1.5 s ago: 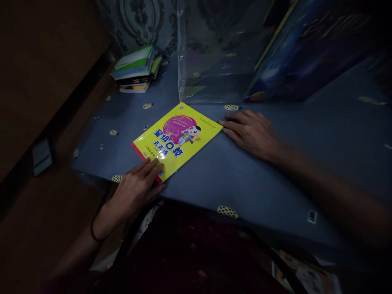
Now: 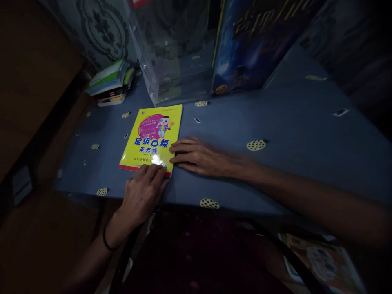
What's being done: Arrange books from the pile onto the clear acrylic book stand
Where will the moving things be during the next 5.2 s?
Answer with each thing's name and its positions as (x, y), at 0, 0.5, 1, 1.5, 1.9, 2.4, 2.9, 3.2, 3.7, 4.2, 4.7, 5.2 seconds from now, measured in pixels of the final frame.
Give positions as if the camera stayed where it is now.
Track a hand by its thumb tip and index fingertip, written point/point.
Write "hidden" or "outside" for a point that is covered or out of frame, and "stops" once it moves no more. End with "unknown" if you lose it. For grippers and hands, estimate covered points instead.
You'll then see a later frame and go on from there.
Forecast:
yellow workbook with pink circle: (153, 139) (154, 139) (155, 139) (154, 138) (154, 139) (154, 140) (150, 140) (152, 142) (153, 143) (153, 142) (155, 142) (163, 146)
left hand: (167, 178)/(167, 172) (162, 177)/(167, 172) (162, 175)/(166, 174) (162, 177)/(168, 172) (163, 173)/(167, 171) (161, 176)/(166, 174) (158, 180)/(165, 174) (140, 160)/(145, 154) (142, 141)/(142, 135) (150, 147)/(151, 137) stops
right hand: (177, 165)/(170, 164) (177, 170)/(171, 169) (176, 171)/(168, 171) (176, 171)/(168, 172) (176, 170)/(166, 169) (176, 171)/(169, 173) (173, 183)/(166, 181) (173, 182)/(168, 181) (177, 180)/(170, 182) (154, 164)/(153, 171) (144, 149)/(141, 143) (157, 123)/(162, 110)

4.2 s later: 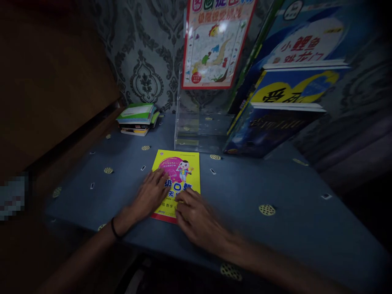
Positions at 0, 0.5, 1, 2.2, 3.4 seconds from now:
left hand: (167, 186)/(170, 175) (165, 185)/(169, 175) (169, 185)/(170, 176) (170, 164)/(168, 155) (157, 155)/(156, 146)
right hand: (177, 210)/(174, 216) (166, 188)/(162, 181) (177, 163)/(181, 152) (173, 219)/(169, 194) (178, 182)/(182, 168)

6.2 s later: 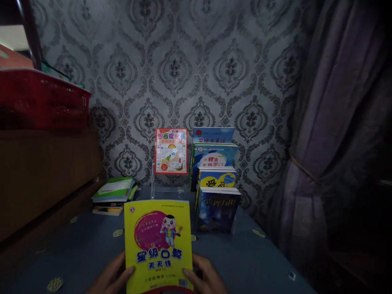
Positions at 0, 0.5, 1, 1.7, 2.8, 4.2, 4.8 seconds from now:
yellow workbook with pink circle: (159, 247) (158, 239) (160, 217) (162, 229) (169, 137) (173, 139) (174, 141)
left hand: (131, 265)/(135, 251) (138, 245)/(143, 234) (142, 223)/(145, 217) (146, 219)/(150, 213) (154, 147)/(154, 144) (159, 146)/(159, 141) (160, 146)/(159, 145)
right hand: (185, 267)/(179, 253) (179, 250)/(170, 246) (179, 230)/(175, 229) (181, 211)/(178, 213) (192, 140)/(184, 137) (191, 131)/(188, 123) (189, 119)/(185, 115)

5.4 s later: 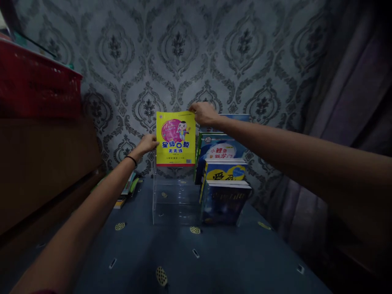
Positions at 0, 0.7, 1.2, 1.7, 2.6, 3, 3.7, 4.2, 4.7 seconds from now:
left hand: (159, 143)/(158, 142) (166, 134)/(163, 132) (167, 133)/(166, 131) (167, 133)/(167, 131) (167, 128)/(171, 130) (168, 128)/(171, 131) (168, 129)/(171, 133) (166, 131)/(169, 134) (167, 130)/(169, 137)
right hand: (193, 116)/(189, 111) (206, 122)/(203, 120) (207, 120)/(203, 115) (209, 121)/(203, 116) (196, 116)/(201, 120) (198, 115)/(198, 118) (200, 115)/(201, 118) (195, 111)/(206, 117) (196, 109)/(200, 116)

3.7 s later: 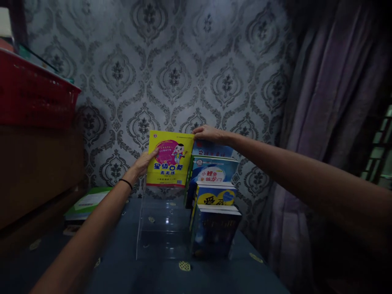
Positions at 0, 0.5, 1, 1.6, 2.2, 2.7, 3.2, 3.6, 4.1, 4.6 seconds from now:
left hand: (160, 149)/(163, 153) (158, 150)/(160, 153) (159, 149)/(161, 156) (159, 148)/(162, 153) (161, 149)/(162, 154) (163, 155)/(162, 154) (163, 159)/(162, 156) (162, 161)/(163, 156) (161, 165)/(162, 161) (161, 164)/(161, 162)
right hand: (192, 139)/(193, 141) (187, 135)/(197, 140) (188, 133)/(191, 139) (190, 130)/(196, 140) (192, 130)/(196, 141) (187, 136)/(189, 140) (185, 141)/(191, 142) (184, 141)/(190, 142) (183, 141)/(190, 142) (190, 142)/(190, 141)

